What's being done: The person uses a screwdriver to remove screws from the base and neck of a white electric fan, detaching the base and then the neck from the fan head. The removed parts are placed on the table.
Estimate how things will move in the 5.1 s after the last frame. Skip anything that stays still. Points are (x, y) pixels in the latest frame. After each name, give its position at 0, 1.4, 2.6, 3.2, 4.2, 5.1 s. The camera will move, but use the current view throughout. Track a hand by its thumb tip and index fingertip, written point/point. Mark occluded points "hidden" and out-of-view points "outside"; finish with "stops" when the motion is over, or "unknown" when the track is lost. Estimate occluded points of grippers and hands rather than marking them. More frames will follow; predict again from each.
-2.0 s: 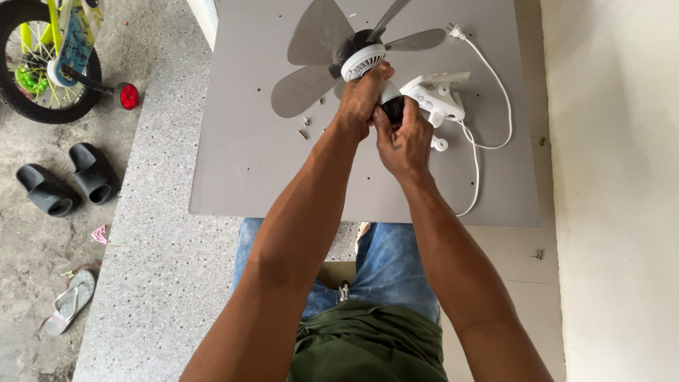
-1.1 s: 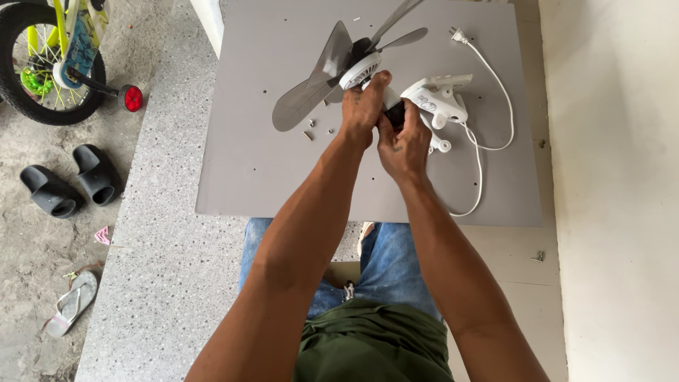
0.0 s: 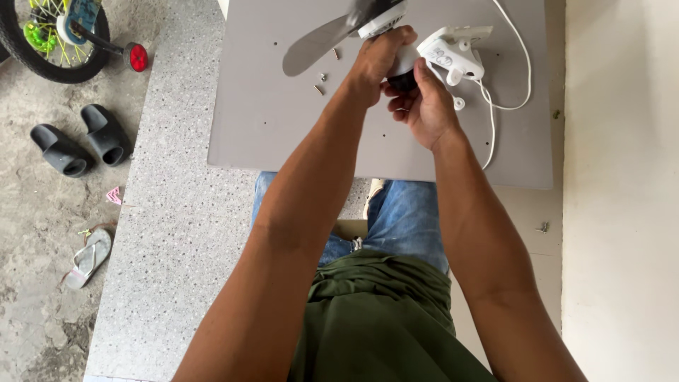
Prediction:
white fan head with grey blades: (380, 18) (383, 25) (344, 20) (327, 8) (326, 17) (310, 22)
black plastic cap: (402, 80) (410, 72) (417, 84) (390, 74) (380, 72) (380, 72)
orange-handled screwdriver: hidden hidden hidden hidden (405, 101) (381, 63)
left hand: (410, 34)/(409, 43) (412, 32)/(411, 41) (373, 34)/(366, 50) (353, 20)/(350, 37) (355, 30)/(352, 41) (325, 10)/(340, 30)
right hand: (425, 60)/(398, 75) (393, 75)/(415, 61) (402, 84)/(418, 81) (382, 84)/(391, 63) (402, 108)/(413, 102) (389, 72)/(388, 68)

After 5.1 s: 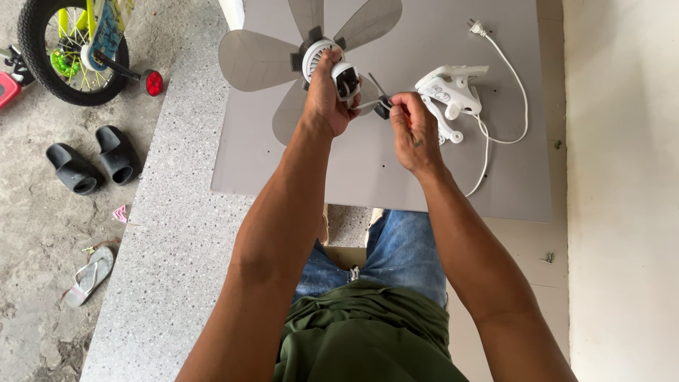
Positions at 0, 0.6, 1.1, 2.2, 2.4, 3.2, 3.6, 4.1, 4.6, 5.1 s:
white fan head with grey blades: (320, 59) (318, 59) (319, 61) (322, 61) (324, 60) (331, 60) (343, 62) (339, 57) (329, 51) (338, 54)
orange-handled screwdriver: (386, 98) (378, 104) (378, 104) (378, 101) (382, 112) (392, 112) (389, 122) (387, 117) (383, 102) (395, 93)
left hand: (335, 50)/(348, 67) (342, 55)/(347, 71) (342, 56)/(347, 72) (351, 63)/(348, 80) (353, 64)/(348, 76) (364, 65)/(358, 68) (374, 75)/(358, 74) (369, 67)/(359, 73) (359, 59)/(350, 71) (370, 63)/(361, 73)
right hand: (394, 106)/(393, 102) (380, 107)/(380, 104) (380, 105)/(381, 103) (385, 108)/(383, 100) (386, 105)/(378, 117) (384, 118)/(390, 111) (385, 130)/(387, 124) (380, 120)/(382, 118) (384, 108)/(386, 103) (376, 97)/(375, 96)

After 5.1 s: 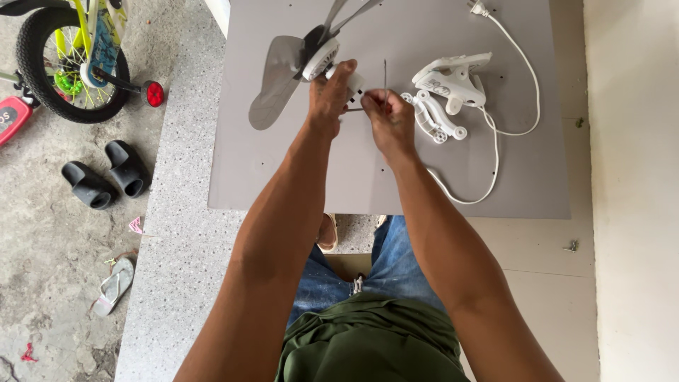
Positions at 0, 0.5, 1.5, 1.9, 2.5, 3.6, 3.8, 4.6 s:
white fan head with grey blades: (319, 58) (316, 61) (297, 67) (279, 65) (278, 67) (284, 66) stops
orange-handled screwdriver: (385, 93) (385, 95) (394, 131) (355, 111) (348, 117) (353, 115) stops
left hand: (353, 65)/(348, 74) (352, 65)/(344, 70) (330, 76)/(326, 82) (304, 64)/(310, 72) (301, 61)/(309, 74) (312, 62)/(319, 76) (311, 61)/(321, 77) (310, 67)/(320, 82)
right hand: (364, 100)/(363, 98) (366, 100)/(364, 99) (383, 138)/(392, 131) (357, 122)/(355, 111) (346, 118)/(350, 118) (350, 116)/(353, 119) stops

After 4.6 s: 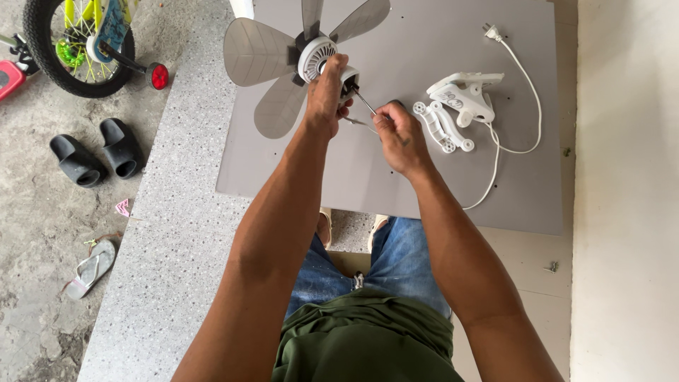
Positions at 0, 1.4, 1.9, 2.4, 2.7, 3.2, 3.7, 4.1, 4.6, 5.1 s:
white fan head with grey blades: (317, 58) (319, 63) (320, 64) (320, 65) (319, 63) (319, 66) (323, 67) (329, 69) (331, 69) (314, 68)
orange-handled screwdriver: (377, 114) (385, 120) (389, 116) (387, 114) (389, 114) (397, 114) (402, 113) (396, 99) (391, 103) (384, 108)
left hand: (344, 59)/(348, 76) (349, 67)/(349, 80) (351, 66)/(353, 80) (349, 63)/(352, 79) (347, 61)/(354, 79) (349, 68)/(351, 84) (354, 66)/(357, 82) (363, 68)/(364, 86) (362, 69)/(364, 85) (346, 63)/(350, 77)
right hand: (376, 115)/(376, 120) (396, 104)/(389, 121) (395, 105)/(393, 119) (377, 111)/(382, 112) (379, 113)/(387, 108) (394, 120)/(398, 106) (378, 119)/(381, 119) (373, 94)/(370, 95) (374, 96)/(370, 97) (389, 115)/(379, 116)

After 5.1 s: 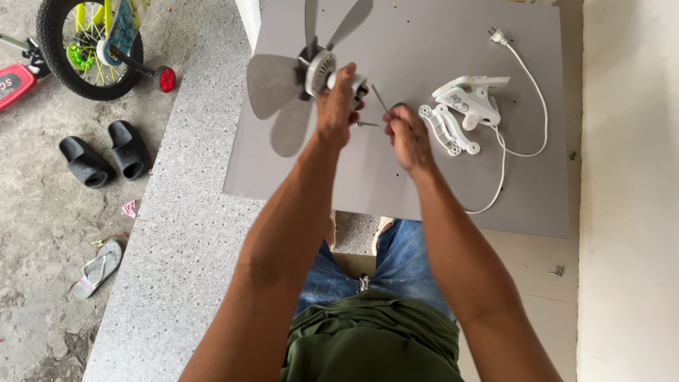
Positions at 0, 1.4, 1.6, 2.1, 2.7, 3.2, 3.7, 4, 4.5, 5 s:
white fan head with grey blades: (319, 72) (375, 85) (384, 93) (364, 80) (341, 73) (339, 78) (332, 79) (334, 81) (320, 82) (316, 82)
orange-handled screwdriver: (387, 111) (412, 139) (412, 147) (413, 140) (401, 98) (391, 103) (405, 134) (406, 138) (383, 142) (372, 131)
left hand: (350, 67)/(354, 80) (408, 102)/(391, 86) (418, 112)/(405, 91) (398, 84)/(387, 90) (360, 65)/(378, 85) (363, 69)/(372, 90) (358, 74)/(362, 97) (359, 82)/(365, 99) (332, 77)/(347, 84) (327, 71)/(346, 82)
right hand: (393, 118)/(383, 119) (412, 144)/(407, 141) (413, 150)/(408, 149) (419, 145)/(412, 143) (383, 102)/(387, 99) (386, 111)/(387, 113) (400, 140)/(405, 141) (400, 141)/(406, 139) (388, 148)/(381, 146) (373, 132)/(368, 135)

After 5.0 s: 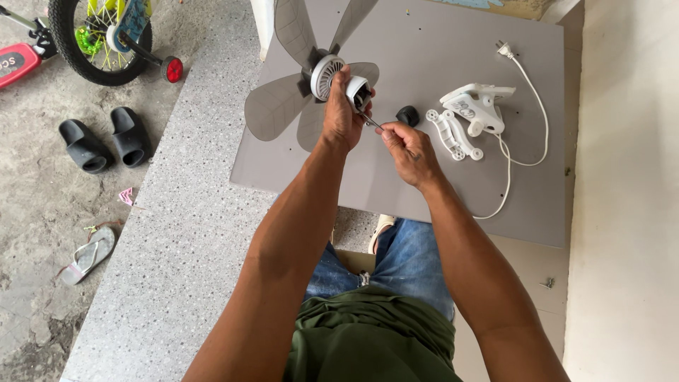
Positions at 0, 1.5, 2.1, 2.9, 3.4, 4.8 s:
white fan head with grey blades: (329, 77) (347, 73) (345, 76) (337, 70) (337, 70) (345, 78)
orange-handled screwdriver: (382, 128) (400, 130) (410, 134) (407, 126) (397, 124) (392, 104)
left hand: (341, 67)/(358, 79) (377, 77)/(374, 82) (374, 79)/(371, 84) (364, 66)/(370, 80) (364, 66)/(371, 80) (374, 78)/(375, 84)
right hand: (384, 129)/(378, 132) (404, 132)/(398, 134) (397, 133)/(404, 129) (400, 127)/(405, 121) (396, 121)/(399, 139) (373, 115)/(383, 120)

